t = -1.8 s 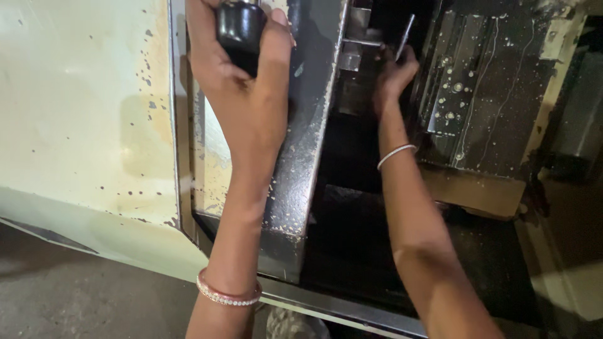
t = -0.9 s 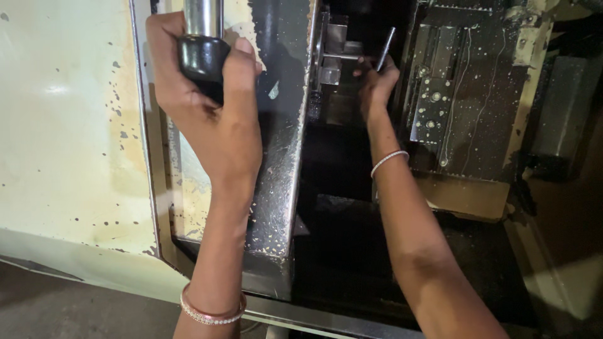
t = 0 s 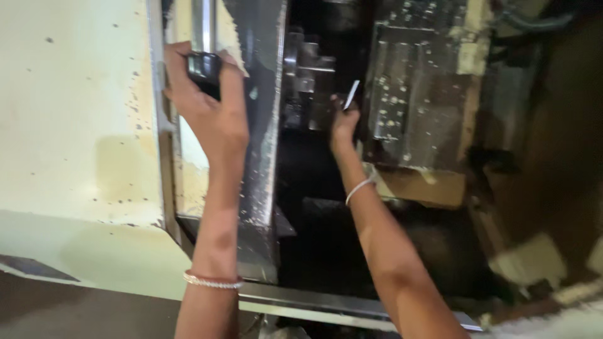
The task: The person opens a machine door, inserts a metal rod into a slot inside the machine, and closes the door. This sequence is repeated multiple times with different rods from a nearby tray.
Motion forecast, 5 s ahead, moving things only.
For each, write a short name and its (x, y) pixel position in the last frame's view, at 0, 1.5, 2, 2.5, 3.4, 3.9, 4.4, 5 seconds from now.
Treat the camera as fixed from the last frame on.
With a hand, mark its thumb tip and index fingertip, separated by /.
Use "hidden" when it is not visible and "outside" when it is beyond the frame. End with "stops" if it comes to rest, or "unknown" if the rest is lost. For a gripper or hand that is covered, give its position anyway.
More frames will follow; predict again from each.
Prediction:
dark sliding machine door with chipped paint: (226, 146) (302, 165) (318, 180) (335, 197) stops
shiny machined metal rod: (351, 95) outside outside outside outside (413, 333) outside outside
flat slotted metal gauge: hidden outside hidden hidden (374, 306) (400, 298) (409, 309) (406, 306)
left hand: (231, 69)/(205, 56) (505, 102)/(477, 82) unknown
right hand: (332, 92)/(338, 96) outside outside outside (454, 338)/(449, 331) outside/(425, 333) outside outside

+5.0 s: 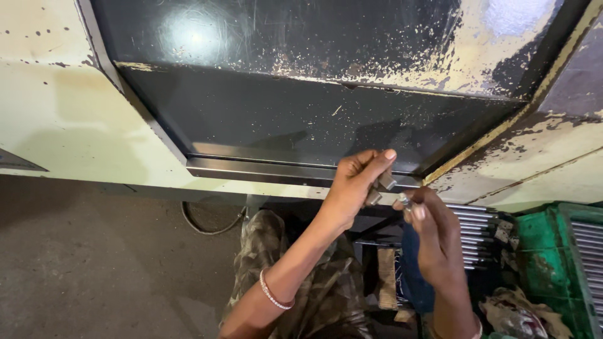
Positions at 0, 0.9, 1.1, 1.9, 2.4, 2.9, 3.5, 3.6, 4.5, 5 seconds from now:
shiny machined metal rod: (406, 202) (426, 195) (482, 214) hidden hidden hidden hidden hidden hidden hidden
flat slotted metal gauge: (380, 186) (338, 181) (315, 183) (309, 191) (304, 194) (331, 174) (381, 168) (386, 170) (450, 282) (450, 282)
left hand: (389, 153)/(386, 178) (347, 146)/(344, 166) (332, 148)/(333, 165) (337, 161)/(340, 178) (326, 168)/(330, 183) (330, 162)/(340, 161) (388, 161)/(393, 149) (394, 163)/(396, 148) (348, 200)/(348, 189) (338, 211)/(340, 205)
right hand: (409, 206)/(400, 207) (422, 212)/(425, 207) (489, 226)/(493, 213) (585, 239)/outside (586, 256)/outside (594, 227)/outside (400, 182)/(400, 169) (409, 183)/(409, 170) (487, 232)/(494, 230) (475, 200)/(490, 199)

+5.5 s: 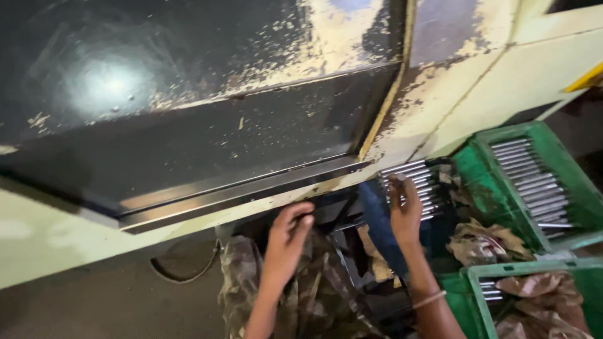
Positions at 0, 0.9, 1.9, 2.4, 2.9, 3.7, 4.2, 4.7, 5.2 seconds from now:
dull dark metal rod: (399, 191) (341, 213) (356, 210) (363, 206) (357, 211) (362, 196) (354, 207) (349, 175) (335, 179)
left hand: (310, 218)/(310, 206) (327, 214)/(326, 204) (335, 197)/(361, 198) (362, 220)/(352, 187) (342, 198)/(351, 190) (338, 190)/(338, 172) (341, 201)/(343, 186) (289, 191)/(297, 177) (325, 217)/(324, 197)
right hand: (393, 188)/(395, 178) (344, 233)/(350, 206) (364, 234)/(358, 212) (365, 233)/(362, 212) (362, 231)/(361, 208) (363, 223)/(363, 201) (359, 225)/(359, 200) (361, 172)/(341, 163) (358, 172)/(336, 163)

